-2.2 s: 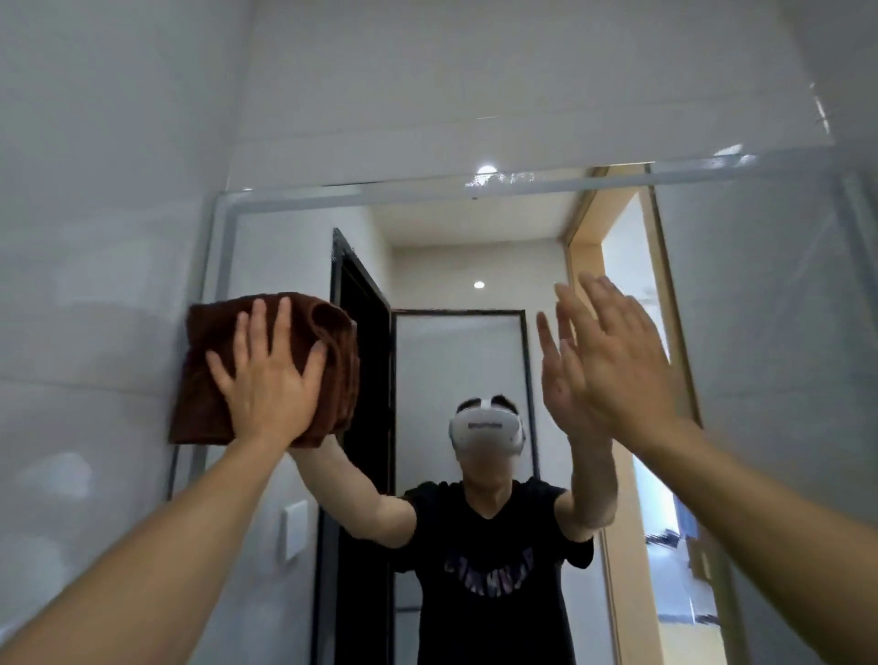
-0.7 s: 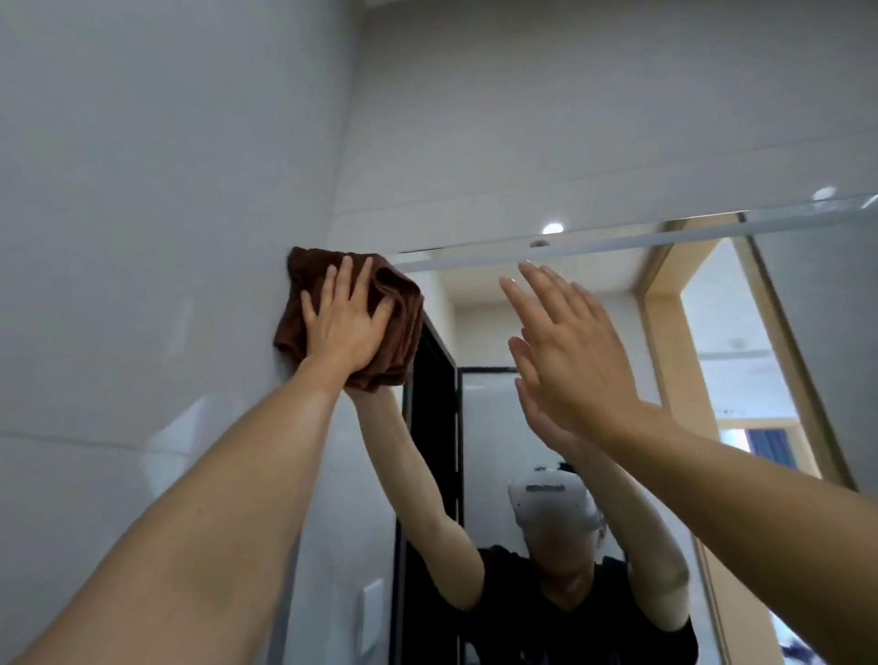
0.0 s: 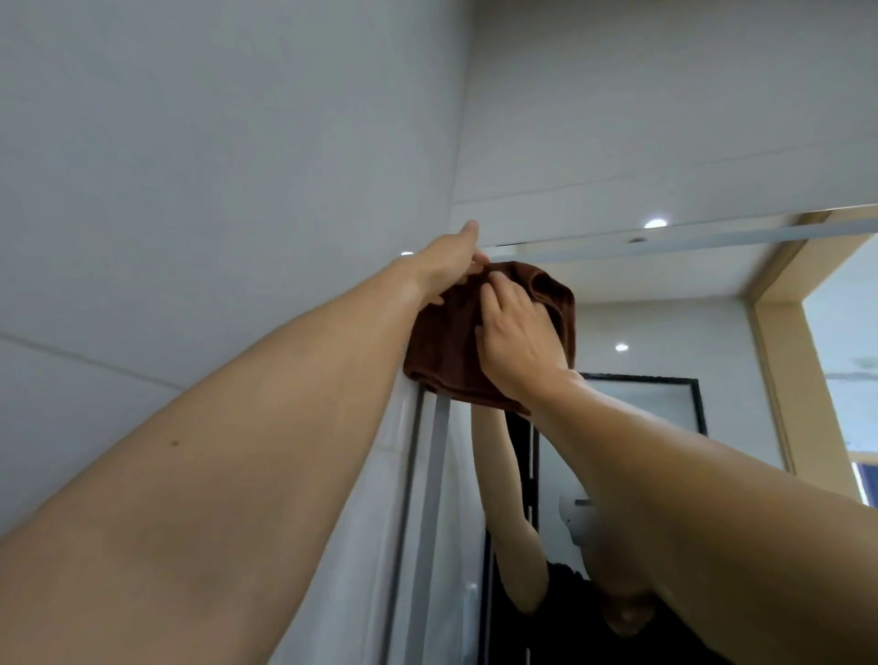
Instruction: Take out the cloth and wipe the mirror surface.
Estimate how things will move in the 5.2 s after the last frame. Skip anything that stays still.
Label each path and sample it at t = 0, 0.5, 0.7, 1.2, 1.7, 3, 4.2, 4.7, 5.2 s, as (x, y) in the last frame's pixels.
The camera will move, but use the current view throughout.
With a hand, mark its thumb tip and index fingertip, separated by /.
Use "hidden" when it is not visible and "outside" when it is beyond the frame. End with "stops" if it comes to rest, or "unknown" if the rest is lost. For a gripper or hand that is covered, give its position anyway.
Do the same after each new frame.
brown folded cloth: (487, 336) (517, 327) (600, 309) outside (790, 307) outside outside outside hidden
left hand: (472, 226)/(494, 265) (467, 270)/(464, 252) (501, 286)/(495, 252) (665, 295)/(641, 257) (686, 271)/(664, 241) outside outside outside outside
right hand: (484, 324)/(489, 288) (481, 325)/(495, 267) (564, 302)/(580, 242) (828, 265)/(835, 205) (667, 295)/(695, 238) outside outside outside outside

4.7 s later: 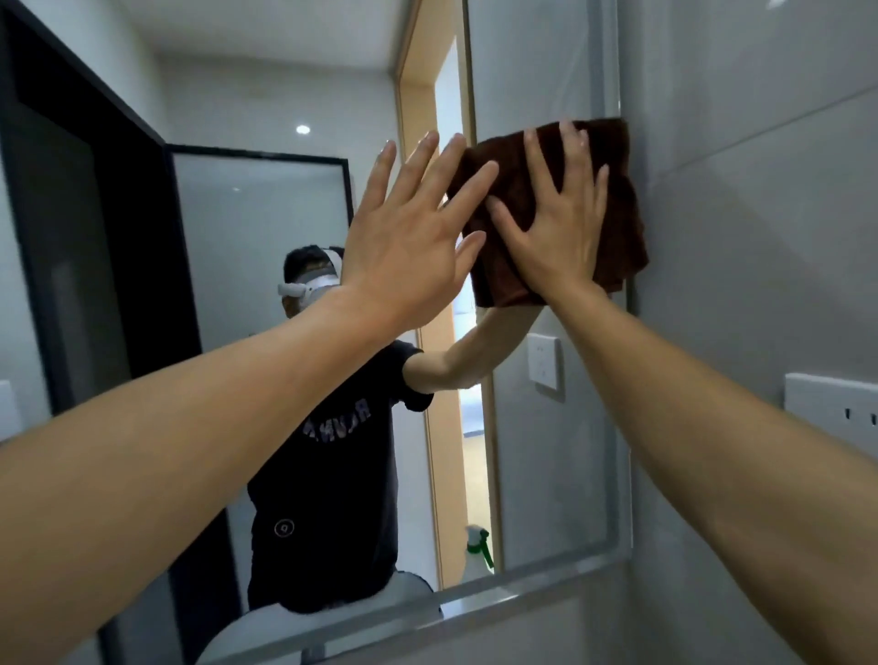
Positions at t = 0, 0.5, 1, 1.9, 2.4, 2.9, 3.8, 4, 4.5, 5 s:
brown folded cloth: (549, 213) (580, 450) (581, 431) (458, 571) (237, 610) (440, 523) outside outside outside outside
left hand: (481, 229)/(483, 162) (432, 452)/(434, 395) (458, 468)/(462, 443) (314, 587)/(318, 576) (39, 613)/(40, 621) (111, 625)/(109, 617) outside outside outside outside
right hand: (493, 192)/(536, 131) (533, 434)/(588, 383) (538, 401)/(595, 361) (412, 537)/(483, 497) (138, 633)/(188, 543) (383, 557)/(382, 489) outside outside outside outside

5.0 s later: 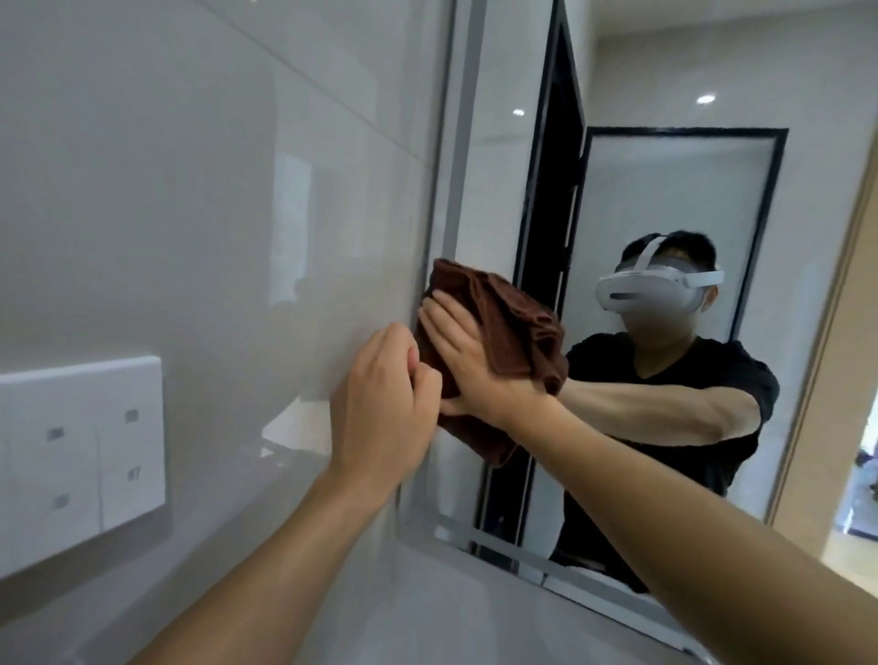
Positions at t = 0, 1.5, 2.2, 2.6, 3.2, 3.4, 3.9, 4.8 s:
brown folded cloth: (491, 354) (778, 533) outside (852, 369) outside outside outside outside
left hand: (413, 369)/(409, 377) (660, 374)/(664, 317) (870, 286)/outside (829, 275)/(840, 194) outside outside (850, 32)/outside outside
right hand: (427, 408)/(428, 319) (678, 579)/(709, 461) outside (747, 404)/(814, 280) outside outside (810, 57)/outside outside

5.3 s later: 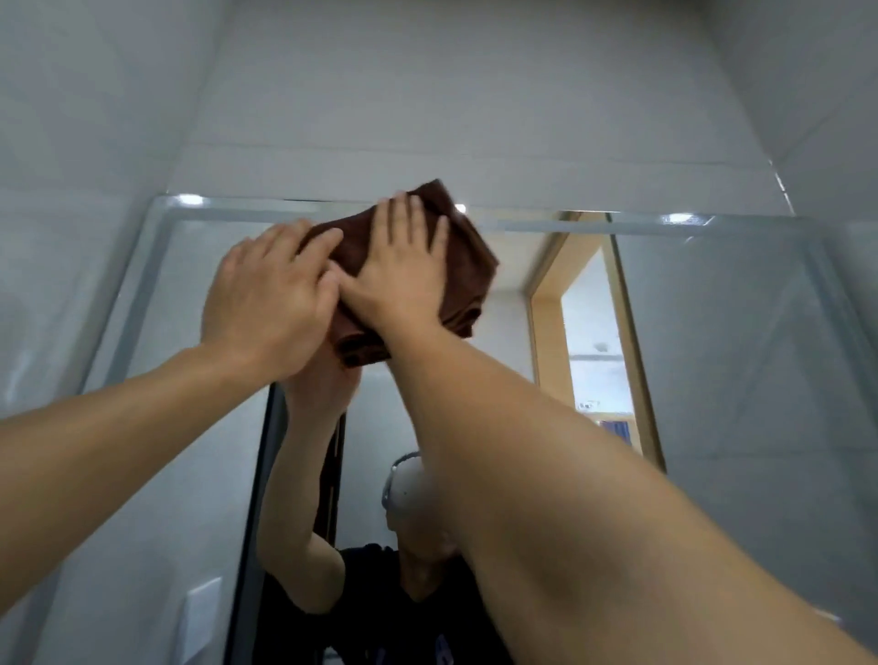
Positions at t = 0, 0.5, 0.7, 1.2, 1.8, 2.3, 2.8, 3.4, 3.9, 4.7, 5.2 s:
brown folded cloth: (409, 271) (483, 278) (617, 288) (740, 308) (282, 277) (289, 306) (601, 329) (533, 520) (464, 608) outside outside
left hand: (333, 272)/(330, 232) (463, 253)/(455, 221) (573, 271)/(556, 242) (502, 303)/(478, 258) (160, 289)/(163, 241) (215, 312)/(215, 268) (520, 355)/(505, 307) (405, 462)/(398, 393) (361, 506)/(353, 440) outside/(760, 615) outside
right hand: (333, 257)/(391, 197) (419, 264)/(448, 206) (557, 266)/(602, 212) (674, 269)/(740, 235) (182, 259)/(257, 209) (205, 299)/(232, 253) (531, 324)/(572, 258) (443, 507)/(523, 425) (366, 627)/(432, 503) outside outside

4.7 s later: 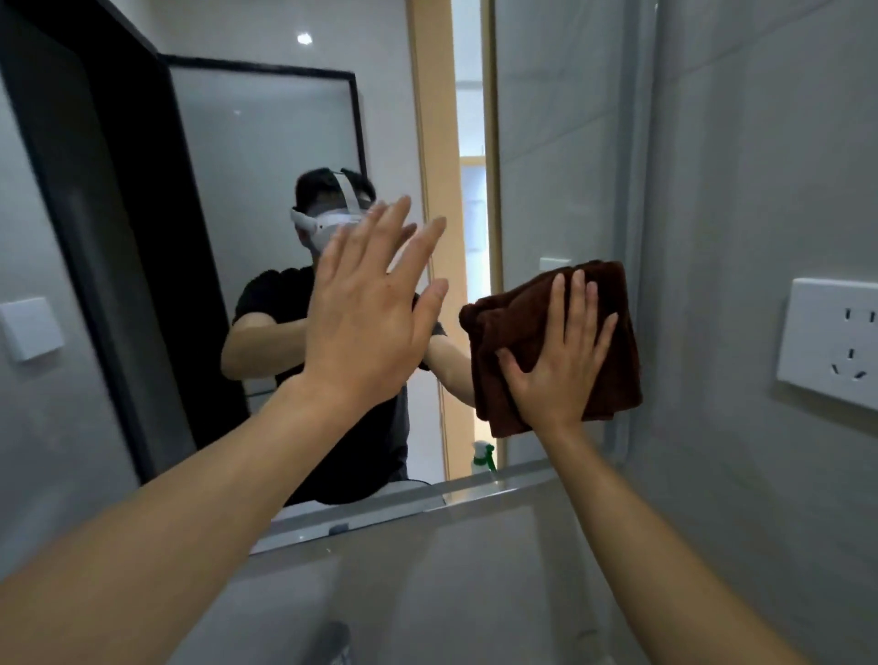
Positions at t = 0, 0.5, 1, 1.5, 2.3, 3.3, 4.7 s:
brown folded cloth: (554, 348) (591, 408) (608, 413) hidden hidden hidden hidden
left hand: (439, 273)/(433, 215) (543, 399)/(513, 364) (544, 365)/(541, 353) (313, 456)/(301, 426) unknown
right hand: (501, 335)/(569, 281) (519, 388)/(584, 344) (525, 402)/(588, 339) (387, 503)/(387, 477) outside outside unknown

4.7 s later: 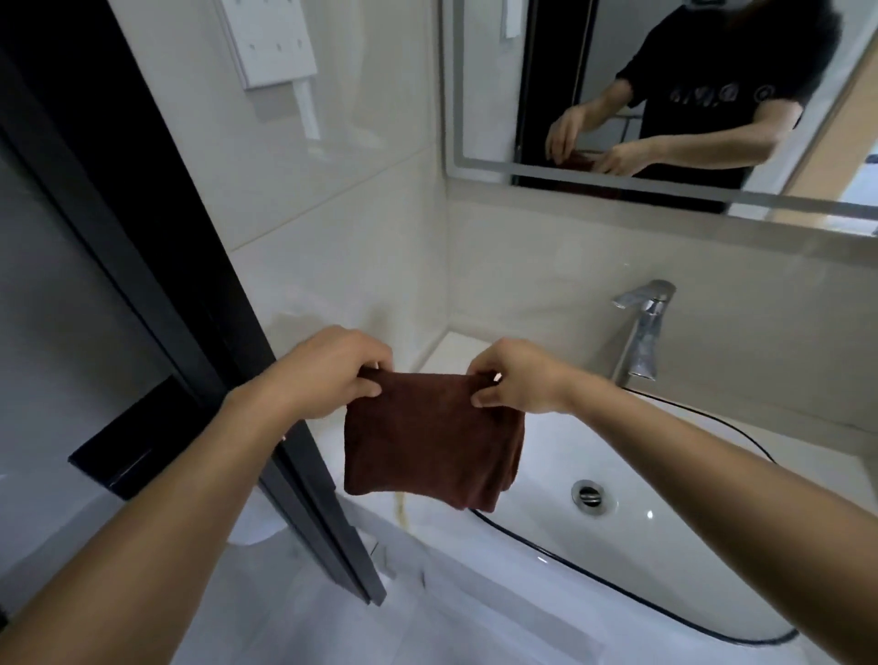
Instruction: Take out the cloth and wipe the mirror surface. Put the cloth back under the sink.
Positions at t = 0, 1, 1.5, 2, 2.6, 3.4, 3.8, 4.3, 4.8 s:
brown folded cloth: (432, 436) (473, 464) (480, 463) (480, 463) (480, 463) hidden hidden hidden hidden
left hand: (378, 388)/(386, 385) (439, 413)/(446, 409) (467, 371)/(469, 351) (584, 312)/(586, 290) outside outside outside outside outside
right hand: (475, 397)/(471, 394) (515, 448)/(512, 441) (521, 406)/(522, 395) (684, 342)/(685, 324) outside outside outside outside outside

